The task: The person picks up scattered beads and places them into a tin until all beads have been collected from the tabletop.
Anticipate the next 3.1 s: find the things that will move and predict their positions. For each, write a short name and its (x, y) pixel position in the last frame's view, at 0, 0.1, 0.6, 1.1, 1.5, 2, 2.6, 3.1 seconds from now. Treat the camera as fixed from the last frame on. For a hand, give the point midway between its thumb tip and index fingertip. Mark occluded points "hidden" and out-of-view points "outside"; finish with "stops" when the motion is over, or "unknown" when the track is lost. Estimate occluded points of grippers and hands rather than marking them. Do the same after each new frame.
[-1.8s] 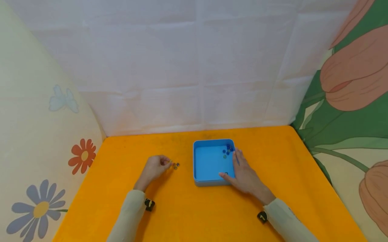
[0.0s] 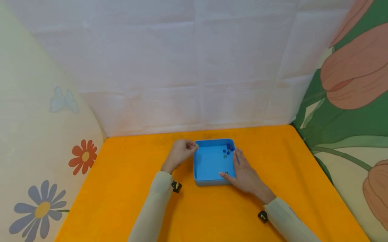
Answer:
green glass bead: (198, 147) (199, 145) (205, 141) (214, 140) (216, 140) (217, 140) (218, 143) (218, 151)
left hand: (191, 148) (192, 146) (198, 142) (207, 140) (210, 140) (210, 140) (212, 142) (212, 143)

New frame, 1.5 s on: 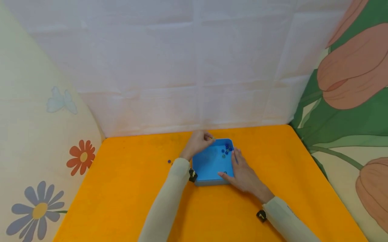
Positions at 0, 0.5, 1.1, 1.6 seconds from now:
green glass bead: (214, 140) (215, 140) (216, 143) (216, 151)

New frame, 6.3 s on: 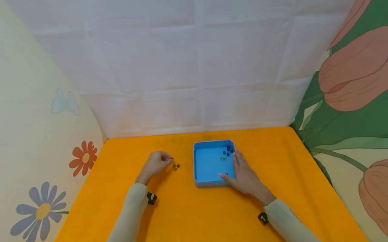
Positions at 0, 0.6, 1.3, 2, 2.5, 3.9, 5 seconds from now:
dark blue glass bead: (173, 159) (180, 155) (190, 150) (202, 145) (208, 143) (218, 146) (225, 149)
left hand: (166, 160) (175, 157) (185, 152) (196, 147) (202, 144) (212, 144) (199, 145)

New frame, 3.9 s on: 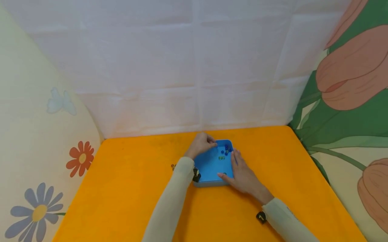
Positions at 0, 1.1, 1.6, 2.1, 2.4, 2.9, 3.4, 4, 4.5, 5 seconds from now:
left hand: (210, 144) (197, 144) (176, 158) (165, 165) (165, 166) (166, 167) (167, 167) (167, 167) (166, 163) (170, 161)

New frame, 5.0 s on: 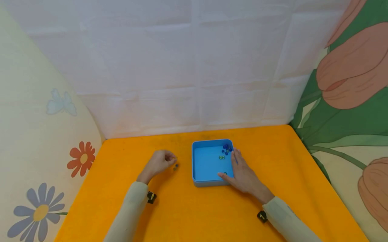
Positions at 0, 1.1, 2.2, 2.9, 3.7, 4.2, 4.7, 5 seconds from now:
greenish glass bead: (176, 159) (189, 150) (201, 144) (210, 142) (216, 144) (217, 145) (223, 156) (223, 156)
left hand: (170, 160) (184, 151) (195, 145) (204, 142) (211, 145) stops

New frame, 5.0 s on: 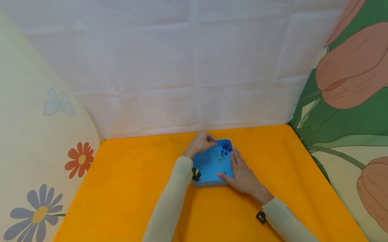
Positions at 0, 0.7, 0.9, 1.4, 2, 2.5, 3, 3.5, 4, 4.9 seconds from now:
greenish glass bead: (173, 169) (173, 169) (173, 169) (173, 169) (173, 169) (174, 169) (174, 170) (174, 170) (174, 169) (180, 163)
left hand: (210, 144) (193, 150) (186, 153) (172, 162) (167, 171) (168, 171) (168, 171) (168, 171) (169, 171) (174, 164)

